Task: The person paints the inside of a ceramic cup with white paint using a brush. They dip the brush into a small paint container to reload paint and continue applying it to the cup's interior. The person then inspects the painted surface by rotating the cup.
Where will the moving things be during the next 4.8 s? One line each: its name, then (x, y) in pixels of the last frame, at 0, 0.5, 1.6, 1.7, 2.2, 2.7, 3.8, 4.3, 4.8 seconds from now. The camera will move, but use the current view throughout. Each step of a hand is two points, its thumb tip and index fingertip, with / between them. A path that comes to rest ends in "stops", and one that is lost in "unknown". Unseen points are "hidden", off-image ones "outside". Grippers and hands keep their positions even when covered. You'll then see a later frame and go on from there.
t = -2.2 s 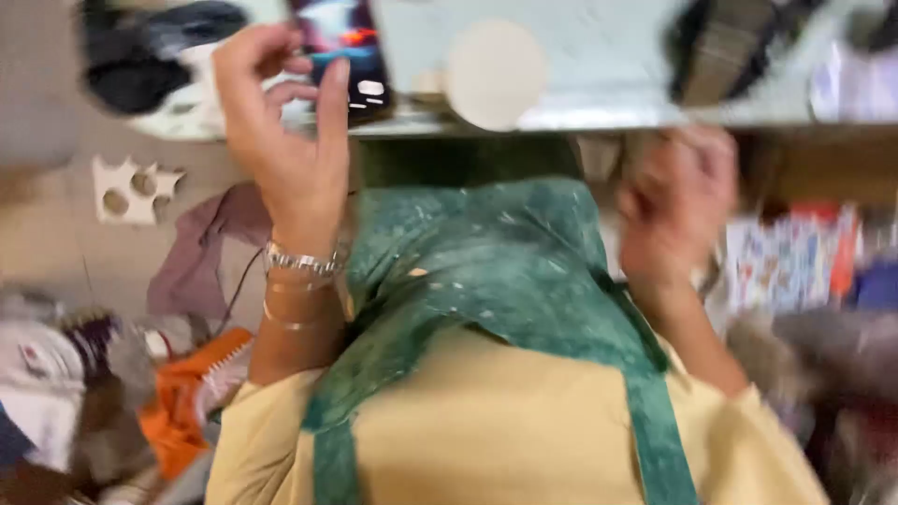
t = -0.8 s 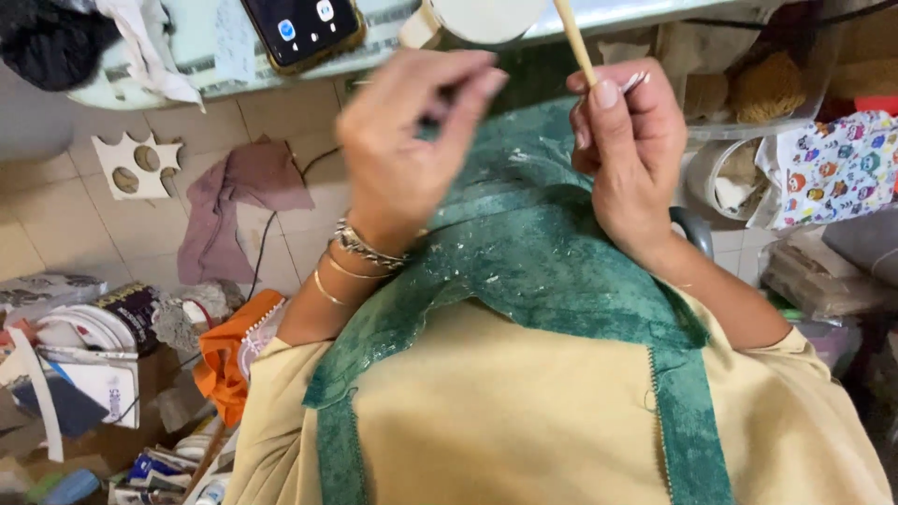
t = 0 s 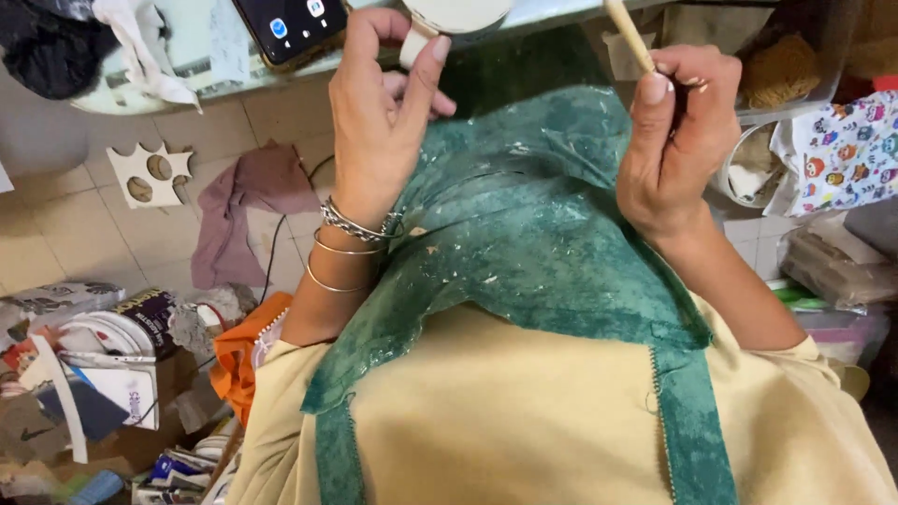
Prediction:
white ceramic cup with blue leaf pattern: (457, 10) (481, 27) outside outside outside (541, 12) outside outside outside
wooden-handled paintbrush: (629, 34) (622, 54) (621, 28) (587, 31) (650, 7) (600, 28) (610, 15) (764, 22) (792, 83)
left hand: (442, 46)/(417, 44) (448, 97)/(425, 84) (457, 116)/(433, 101) (464, 120)/(437, 109) (457, 103)/(431, 92) (456, 118)/(438, 101) (445, 111)/(430, 97) (435, 105)/(407, 94) (429, 125)/(402, 114)
right hand: (663, 78)/(655, 66) (676, 122)/(689, 97) (707, 117)/(671, 98) (694, 110)/(658, 101) (746, 94)/(694, 96) (705, 75)/(721, 60) (738, 53)/(751, 57) (848, 95)/(885, 103) outside/(876, 163)

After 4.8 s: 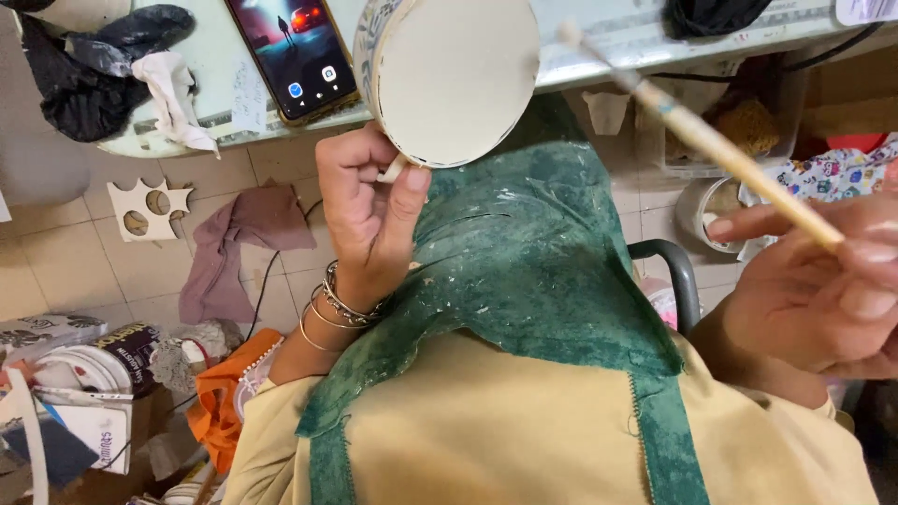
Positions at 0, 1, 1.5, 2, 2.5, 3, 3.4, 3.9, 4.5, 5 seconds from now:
white ceramic cup with blue leaf pattern: (450, 76) (457, 80) (465, 82) (458, 84) (467, 89) (466, 79) (472, 86) (471, 87) (466, 77) (460, 114)
wooden-handled paintbrush: (716, 147) (693, 179) (677, 214) (677, 191) (668, 208) (686, 170) (712, 180) (663, 178) (724, 165) (842, 109)
left hand: (413, 174)/(392, 164) (419, 171)/(400, 161) (426, 174)/(405, 164) (419, 173)/(400, 160) (430, 178)/(408, 167) (421, 177)/(403, 165) (423, 183)/(407, 171) (424, 183)/(410, 173) (426, 182)/(407, 168) (438, 177)/(416, 172)
right hand: (867, 225)/(788, 213) (786, 238)/(732, 228) (800, 260)/(766, 268) (798, 228)/(823, 244) (831, 238)/(803, 210) (807, 193)/(799, 204) (839, 233)/(769, 232) (786, 248)/(737, 233) (843, 260)/(813, 258) outside

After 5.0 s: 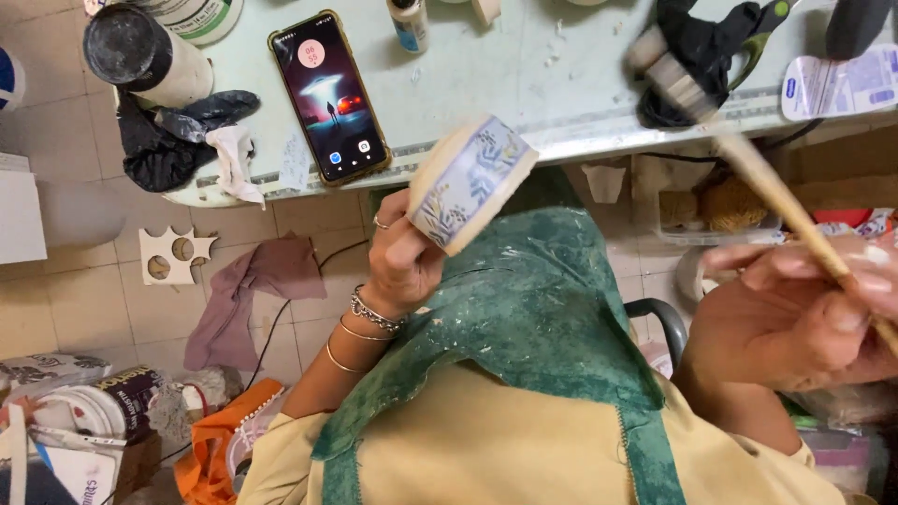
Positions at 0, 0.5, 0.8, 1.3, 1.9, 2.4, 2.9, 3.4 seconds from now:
white ceramic cup with blue leaf pattern: (473, 182) (483, 211) (492, 201) (505, 186) (510, 186) (494, 172) (488, 167) (497, 175)
wooden-handled paintbrush: (769, 189) (636, 142) (657, 148) (615, 177) (573, 180) (691, 225) (647, 286) (665, 195)
left hand: (452, 232)/(434, 227) (452, 253)/(447, 232) (459, 233)/(450, 228) (468, 229)/(459, 227) (469, 252)/(456, 236) (459, 244)/(445, 229) (450, 242)/(440, 228) (455, 249)/(444, 235)
right hand: (846, 308)/(850, 284) (649, 202)/(637, 192) (667, 216)/(654, 203) (589, 259)/(576, 280) (579, 255)/(556, 258) (784, 291)/(783, 272) (743, 293)/(667, 304) (813, 266)/(763, 227)

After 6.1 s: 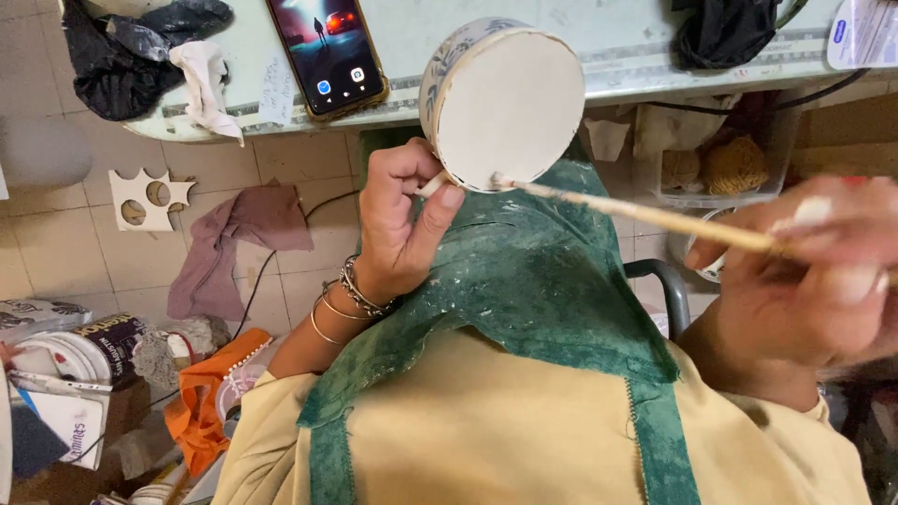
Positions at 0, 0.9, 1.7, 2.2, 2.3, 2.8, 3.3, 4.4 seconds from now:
wooden-handled paintbrush: (681, 223) (697, 213) (690, 244) (705, 178) (688, 229) (711, 127) (703, 159) (742, 131)
right hand: (850, 267)/(767, 272) (844, 243)/(787, 249) (824, 280)/(741, 275) (816, 249)/(744, 236) (764, 247)/(709, 252) (840, 157)/(807, 138) (863, 176)/(814, 175) (873, 199)/(817, 204)

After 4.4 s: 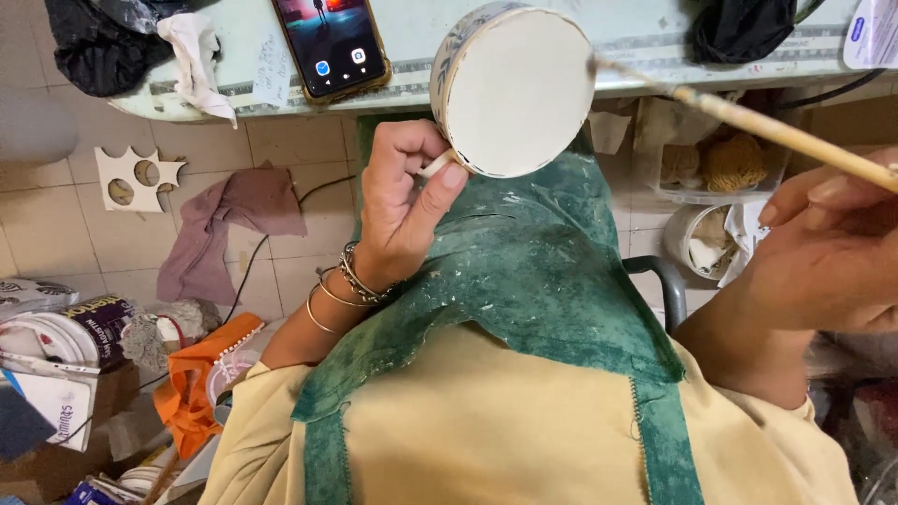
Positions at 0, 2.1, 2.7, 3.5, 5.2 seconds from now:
white ceramic cup with blue leaf pattern: (514, 90) (505, 47) stops
wooden-handled paintbrush: (765, 128) outside (613, 73) (651, 93) (682, 267)
small paint bottle with blue label: hidden outside (490, 240) (468, 244) (445, 157)
black bottle cap: hidden outside (541, 204) (560, 215) (691, 45)
left hand: (453, 170)/(440, 160) (414, 75)/(350, 32) (503, 228)/(531, 188) (484, 212)/(522, 256) (459, 193)/(435, 131)
right hand: outside/(838, 206) outside (531, 221)/(538, 198) (582, 226)/(570, 212) (838, 353)/(750, 343)

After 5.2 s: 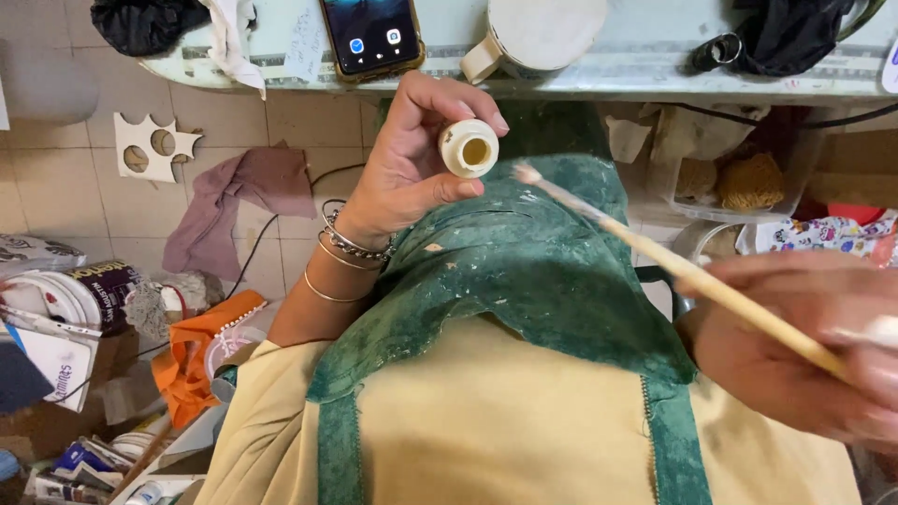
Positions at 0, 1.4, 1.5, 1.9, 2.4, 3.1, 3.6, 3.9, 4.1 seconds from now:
wooden-handled paintbrush: (695, 278) outside outside (723, 98) (659, 139) (601, 147) (690, 129) (730, 132) (734, 129)
small paint bottle with blue label: (467, 147) (485, 153) (490, 158) (518, 176) (525, 183) (504, 230) (538, 192) (555, 200) (569, 205)
black bottle cap: (717, 53) (717, 53) (717, 53) (706, 63) (610, 165) (577, 229) (608, 198) (626, 203) (640, 193)
left hand: (479, 185)/(460, 120) (501, 191)/(484, 125) (500, 196)/(487, 131) (516, 204)/(536, 152) (533, 207)/(550, 163) (534, 202)/(538, 238) (579, 209)/(582, 203) (539, 180)/(573, 153) (573, 220)/(584, 203)
right hand: (848, 374)/(756, 359) (894, 336)/(888, 331) outside/(887, 216) (689, 67)/(729, 36) (582, 174)/(622, 201) (593, 252)/(608, 248) (617, 216)/(644, 220) (639, 213)/(666, 223) (654, 206)/(690, 209)

